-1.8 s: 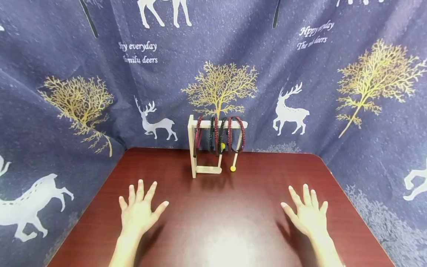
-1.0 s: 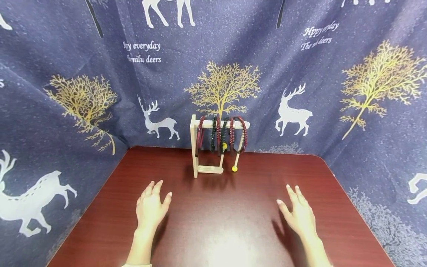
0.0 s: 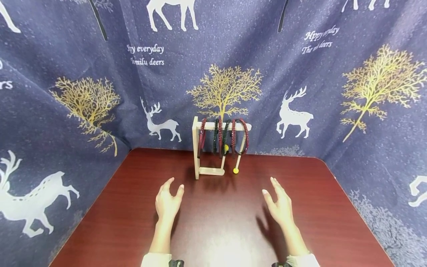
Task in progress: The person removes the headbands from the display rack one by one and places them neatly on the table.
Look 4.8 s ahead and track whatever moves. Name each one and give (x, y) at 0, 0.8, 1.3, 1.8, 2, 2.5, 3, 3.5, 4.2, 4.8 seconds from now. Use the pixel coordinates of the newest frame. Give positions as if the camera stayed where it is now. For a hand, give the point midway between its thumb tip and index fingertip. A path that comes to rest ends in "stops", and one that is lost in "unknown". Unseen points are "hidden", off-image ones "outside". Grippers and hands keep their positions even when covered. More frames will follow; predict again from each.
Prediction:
left hand: (176, 183) (185, 180) (188, 174) (190, 169) (191, 168) (192, 167) stops
right hand: (268, 186) (263, 179) (261, 172) (257, 166) (255, 164) (253, 158) (248, 154) (242, 152) (242, 156) (242, 156)

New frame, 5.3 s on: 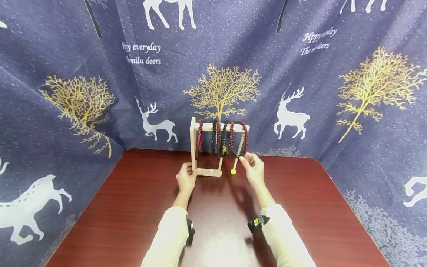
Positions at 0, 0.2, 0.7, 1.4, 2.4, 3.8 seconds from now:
red braided headband: (243, 137) (244, 137) (245, 133) (254, 125) (279, 134) (260, 166)
right hand: (242, 158) (242, 157) (247, 153) (255, 146) (278, 155) (258, 185)

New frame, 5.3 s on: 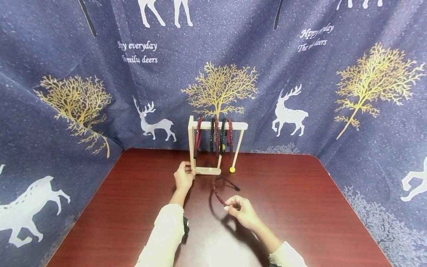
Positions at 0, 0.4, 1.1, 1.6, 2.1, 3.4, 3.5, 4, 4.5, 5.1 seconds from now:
red braided headband: (222, 192) (215, 197) (212, 203) stops
right hand: (225, 208) (216, 213) (212, 219) (209, 218) (216, 204) (239, 162) (239, 160) (236, 153) (231, 152) (232, 155)

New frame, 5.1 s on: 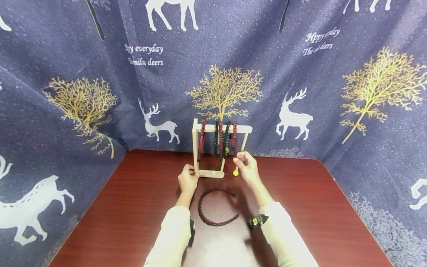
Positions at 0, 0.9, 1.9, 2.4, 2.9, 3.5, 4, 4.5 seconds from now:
red braided headband: (235, 138) (251, 126) (266, 146) (265, 159) (262, 164) (257, 171) (260, 174) (261, 175)
right hand: (235, 158) (249, 148) (267, 164) (267, 173) (265, 176) (260, 181) (260, 182) (261, 179)

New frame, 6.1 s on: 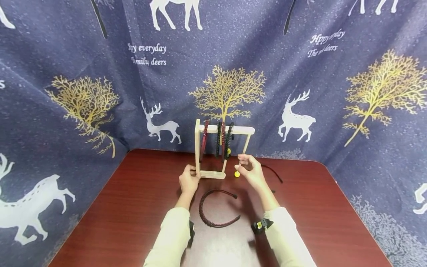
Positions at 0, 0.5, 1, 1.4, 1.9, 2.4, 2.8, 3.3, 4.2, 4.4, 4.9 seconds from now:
black braided headband: (228, 140) (228, 140) (228, 140) (229, 141) (232, 137) (243, 133) (260, 139) (270, 148) (286, 164) (289, 165) (299, 169)
right hand: (237, 162) (231, 157) (228, 159) (228, 162) (233, 157) (240, 153) (258, 159) (269, 167) (287, 181) (290, 182) (300, 186)

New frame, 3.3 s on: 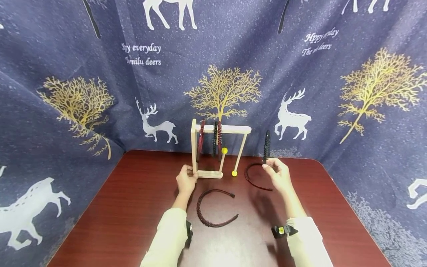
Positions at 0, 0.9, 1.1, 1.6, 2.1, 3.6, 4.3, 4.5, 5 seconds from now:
black braided headband: (266, 147) (283, 162) (285, 164) (296, 167) (300, 172) (300, 181) stops
right hand: (266, 166) (284, 179) (287, 180) (297, 184) (302, 188) (297, 191) (292, 184) (288, 179) (278, 175)

